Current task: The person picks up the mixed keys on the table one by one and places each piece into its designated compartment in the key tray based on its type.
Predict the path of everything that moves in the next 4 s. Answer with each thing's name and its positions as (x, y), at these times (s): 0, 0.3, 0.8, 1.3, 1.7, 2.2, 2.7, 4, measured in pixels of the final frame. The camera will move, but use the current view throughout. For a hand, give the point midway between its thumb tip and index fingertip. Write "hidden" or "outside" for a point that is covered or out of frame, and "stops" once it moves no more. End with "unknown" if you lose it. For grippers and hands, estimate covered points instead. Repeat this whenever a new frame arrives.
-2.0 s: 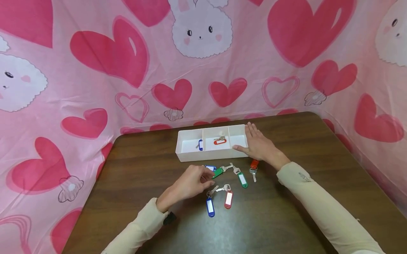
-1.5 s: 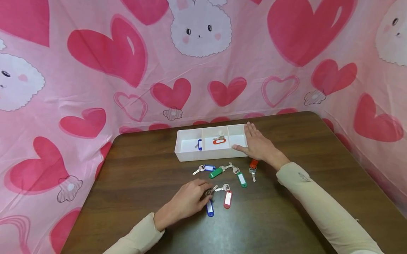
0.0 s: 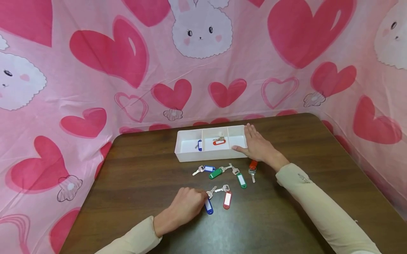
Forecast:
key with blue tag: (209, 202) (208, 201) (207, 199) (204, 196) (204, 193) (204, 190) (204, 188) (198, 175)
left hand: (206, 201) (207, 199) (204, 197) (201, 194) (203, 192) (203, 189) (203, 186) (197, 173)

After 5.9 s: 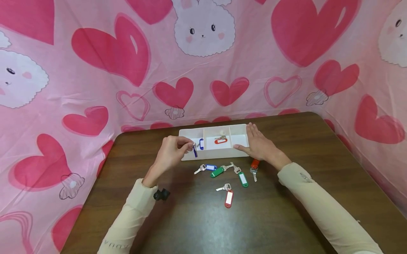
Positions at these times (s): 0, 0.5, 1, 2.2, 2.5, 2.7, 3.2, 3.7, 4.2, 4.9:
key with blue tag: (195, 150) (194, 142) (193, 138) (193, 134) (194, 133) (195, 133) (195, 132) (196, 133) (196, 144) (196, 144)
left hand: (192, 145) (191, 137) (192, 133) (191, 126) (192, 127) (193, 126) (194, 125) (194, 127) (194, 127) (196, 131)

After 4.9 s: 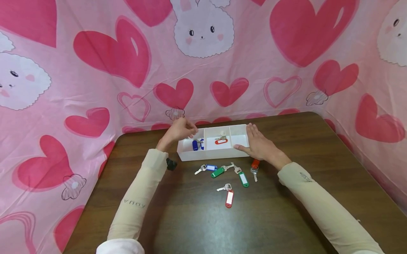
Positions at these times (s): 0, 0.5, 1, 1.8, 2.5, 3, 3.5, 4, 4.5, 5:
left hand: (197, 131) (200, 134) (203, 140) (206, 153) (207, 166) stops

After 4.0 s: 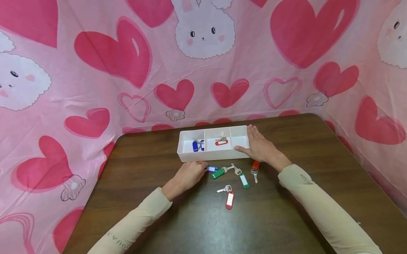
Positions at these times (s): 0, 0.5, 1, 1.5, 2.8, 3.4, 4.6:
key with blue tag: (210, 169) (210, 170) (209, 172) (208, 173) (206, 169) (207, 166) (202, 151)
left hand: (208, 170) (208, 170) (206, 169) (206, 169) (206, 166) (205, 164) (201, 148)

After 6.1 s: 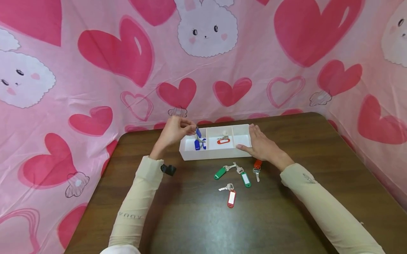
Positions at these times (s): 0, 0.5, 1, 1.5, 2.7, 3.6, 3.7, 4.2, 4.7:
key with blue tag: (198, 132) (196, 131) (195, 128) (195, 129) (191, 140) stops
left hand: (195, 127) (193, 124) (191, 122) (191, 123) (192, 127) (189, 128) (189, 129) (191, 134) (189, 138)

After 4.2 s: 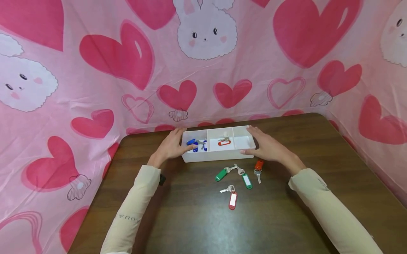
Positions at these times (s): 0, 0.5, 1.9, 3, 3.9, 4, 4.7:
right hand: (246, 140) (243, 148) (235, 180) (232, 197) (235, 199) (236, 199) (237, 192)

